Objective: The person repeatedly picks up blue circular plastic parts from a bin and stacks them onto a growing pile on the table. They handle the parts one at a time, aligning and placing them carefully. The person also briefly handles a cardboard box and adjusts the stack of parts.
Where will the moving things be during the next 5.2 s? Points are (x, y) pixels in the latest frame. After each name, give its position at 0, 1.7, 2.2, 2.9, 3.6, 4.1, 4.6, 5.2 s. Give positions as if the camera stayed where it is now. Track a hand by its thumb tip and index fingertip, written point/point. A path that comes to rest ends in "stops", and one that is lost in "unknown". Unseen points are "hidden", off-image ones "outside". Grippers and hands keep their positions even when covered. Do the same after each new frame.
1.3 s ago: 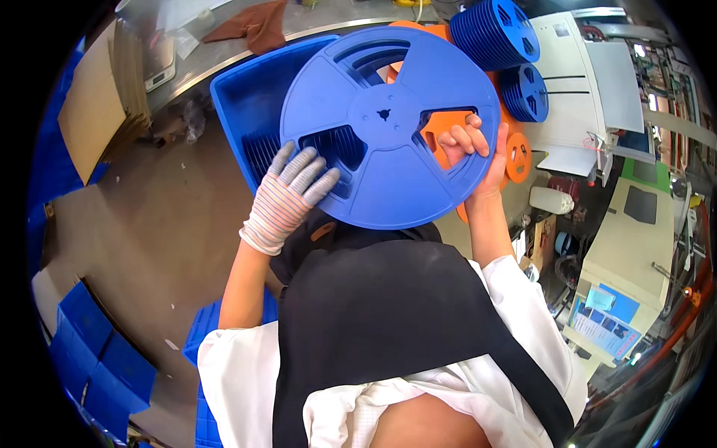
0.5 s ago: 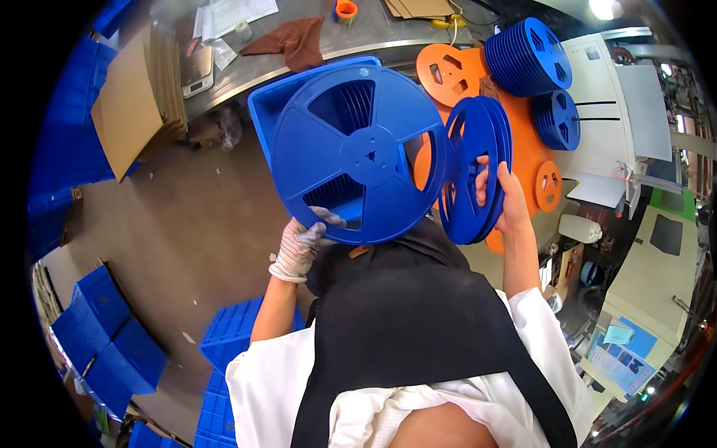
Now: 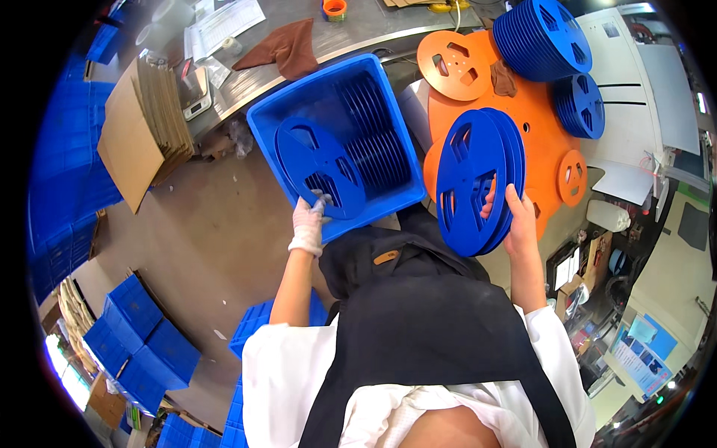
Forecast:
blue plastic reel: (464, 180) (425, 174) (349, 159) (332, 142) hidden hidden hidden hidden
blue plastic reel: (493, 181) (477, 148) (479, 172) (479, 186) (450, 159) (399, 188) (387, 205) (350, 180)
left hand: (323, 199)/(320, 191) (351, 225)/(361, 213) (325, 232)/(326, 221) (341, 166)/(335, 164) (367, 160)/(345, 140) (375, 177)/(356, 137) (399, 217)/(390, 175) (354, 196)/(359, 173)
right hand: (511, 183)/(498, 187) (545, 164)/(509, 150) (535, 169)/(507, 163) (495, 193)/(486, 204) (533, 171)/(500, 175) (499, 187)/(475, 198) (493, 195)/(459, 213) (397, 234)/(355, 210)

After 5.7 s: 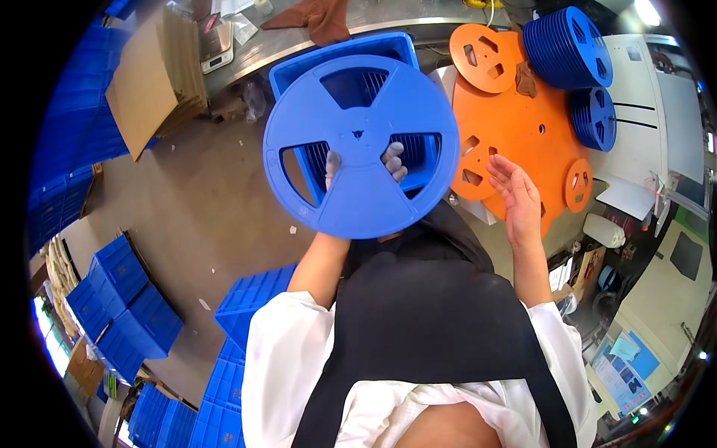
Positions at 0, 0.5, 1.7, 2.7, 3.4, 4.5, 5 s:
blue plastic reel: (358, 139) (348, 121) hidden hidden hidden hidden hidden
stack of blue plastic reels: (575, 47) (575, 47) (589, 38) (587, 63) (458, 166) (524, 229) (520, 214)
blue plastic reel: hidden hidden (597, 47) (586, 75) (438, 164) (456, 191) (372, 145)
left hand: (329, 150)/(386, 136) (350, 125)/(363, 126) (345, 232)/(340, 223) (331, 256)/(329, 252) (366, 142)/(348, 112) (368, 235)/(387, 219) (326, 222)/(328, 204)
right hand: (517, 168)/(496, 158) (490, 193)/(486, 183) (565, 28)/(579, 31) (543, 83)/(545, 76) (545, 200)/(523, 191) (553, 209)/(530, 189) (551, 226)/(535, 210)

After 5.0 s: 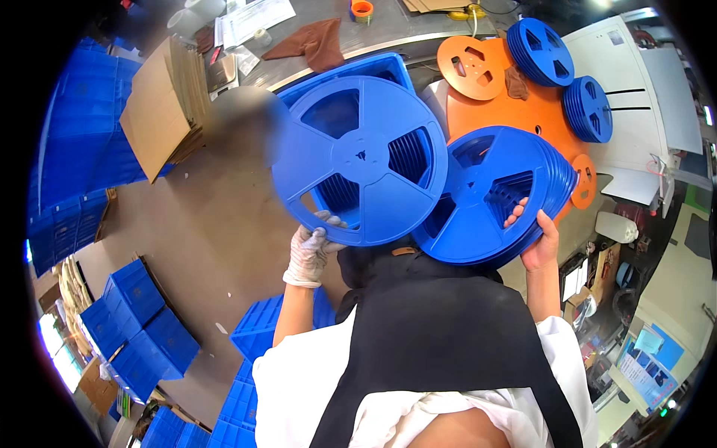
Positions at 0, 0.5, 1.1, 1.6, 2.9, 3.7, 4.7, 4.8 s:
stack of blue plastic reels: (493, 195) (503, 195) (513, 200) (509, 194) (497, 206) (495, 199) (509, 194) (505, 190)
blue plastic reel: (361, 157) (330, 147) (354, 129) (356, 124) hidden hidden hidden hidden
blue plastic reel: (473, 187) (487, 183) (501, 186) (493, 181) (455, 179) (334, 145) hidden hidden
blue plastic reel: hidden hidden hidden hidden hidden (481, 188) (501, 186) (499, 183)
left hand: (323, 228)/(326, 214) (332, 167)/(330, 163) (356, 146)/(354, 144) (359, 144)/(359, 139) (374, 213)/(394, 204) (339, 183)/(335, 171) (395, 181)/(406, 153) (411, 202)/(433, 184)
right hand: (540, 212)/(523, 200) (543, 220)/(529, 208) (546, 233)/(535, 219) (541, 231)/(529, 216) (550, 212)/(525, 201) (543, 220)/(529, 209) (571, 239)/(552, 235) (575, 241)/(556, 237)

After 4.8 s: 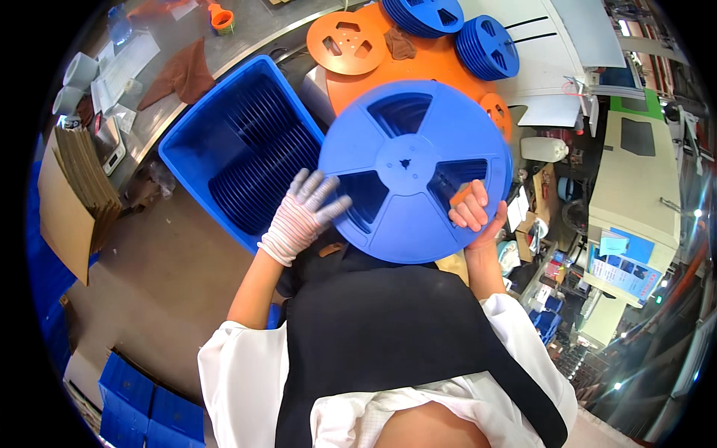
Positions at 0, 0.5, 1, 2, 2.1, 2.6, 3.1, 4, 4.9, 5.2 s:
stack of blue plastic reels: (416, 171) (407, 185) (404, 182) (430, 170) (426, 167) (414, 165) (397, 183) (398, 192) (417, 188) (416, 179)
blue plastic reel: (407, 166) (370, 177) (267, 153) (242, 153) (239, 159) hidden hidden hidden hidden hidden
blue plastic reel: hidden hidden (385, 176) (413, 160) (408, 158) (404, 165) (383, 176) (249, 179) (236, 161) (242, 148)
blue plastic reel: hidden hidden hidden hidden hidden hidden hidden (380, 185) (400, 180) (399, 176)
left hand: (322, 213)/(337, 189) (298, 234)/(304, 216) (254, 238)/(250, 222) (255, 172)/(248, 168) (257, 175)/(245, 169) (336, 168)/(326, 133) (326, 227)/(332, 194) (243, 250)/(236, 236) (247, 179)/(240, 174) (259, 187)/(236, 172)
right hand: (508, 204)/(486, 203) (482, 187)/(445, 174) (462, 187)/(445, 173) (469, 195)/(456, 186) (471, 197)/(457, 188) (508, 210)/(485, 207) (494, 200)/(470, 202) (454, 188)/(429, 180) (459, 206)/(441, 195) (476, 209)/(458, 199)

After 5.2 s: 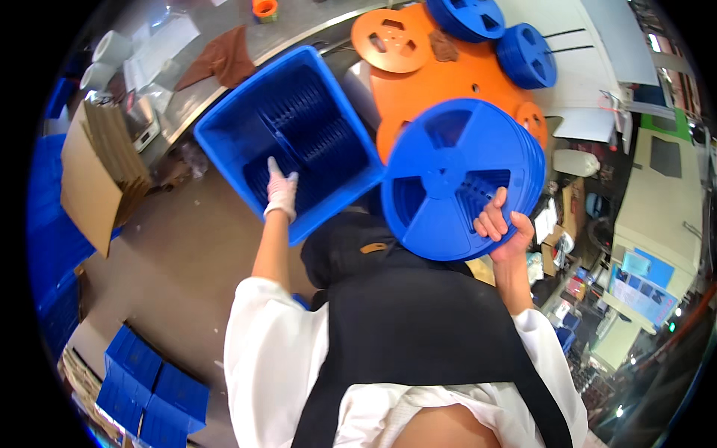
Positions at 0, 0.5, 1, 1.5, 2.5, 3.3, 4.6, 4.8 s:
stack of blue plastic reels: (460, 179) (437, 179) (458, 193) (446, 182) (454, 167) (462, 175) (458, 184) (457, 185)
blue plastic reel: (445, 175) (425, 178) (351, 152) (293, 158) (273, 138) hidden hidden hidden
blue plastic reel: hidden hidden (446, 183) (430, 173) (441, 162) (413, 177) (267, 157) (272, 158)
left hand: (295, 176)/(272, 160) (347, 218)/(361, 208) (319, 230)/(322, 220) (282, 223)/(282, 212) (293, 169)/(266, 153) (336, 225)/(346, 213) (282, 176)/(272, 174) (291, 178)/(254, 169)
right hand: (517, 214)/(500, 203) (542, 218)/(522, 219) (510, 178)/(476, 164) (504, 178)/(487, 170) (520, 185)/(498, 179) (541, 166)/(485, 140) (509, 197)/(487, 187) (519, 201)/(492, 193)

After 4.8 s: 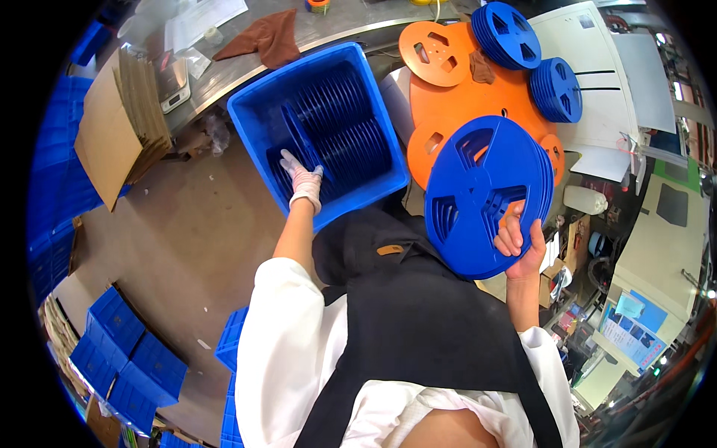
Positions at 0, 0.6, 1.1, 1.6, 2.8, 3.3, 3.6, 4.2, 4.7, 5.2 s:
stack of blue plastic reels: (487, 197) (480, 189) (493, 204) (479, 196) (488, 184) (473, 186) (496, 189) (481, 199) (480, 199) (493, 174)
blue plastic reel: (473, 190) (475, 183) (419, 154) (345, 154) hidden hidden hidden hidden hidden hidden
blue plastic reel: hidden hidden hidden (470, 190) (479, 178) (469, 177) (411, 136) (329, 152) (280, 147) (299, 146)
left hand: (319, 166)/(284, 151) (383, 208)/(398, 203) (359, 216)/(365, 199) (309, 227)/(308, 206) (339, 175)/(330, 142) (387, 215)/(401, 206) (362, 215)/(365, 203) (310, 213)/(309, 204) (292, 168)/(287, 165) (317, 160)/(288, 137)
right hand: (542, 220)/(518, 209) (578, 229)/(551, 222) (559, 194)/(518, 173) (537, 194)/(515, 187) (560, 218)/(534, 194) (568, 217)/(537, 188) (569, 206)/(532, 176) (544, 197)/(511, 188) (538, 198)/(507, 193) (561, 210)/(530, 194)

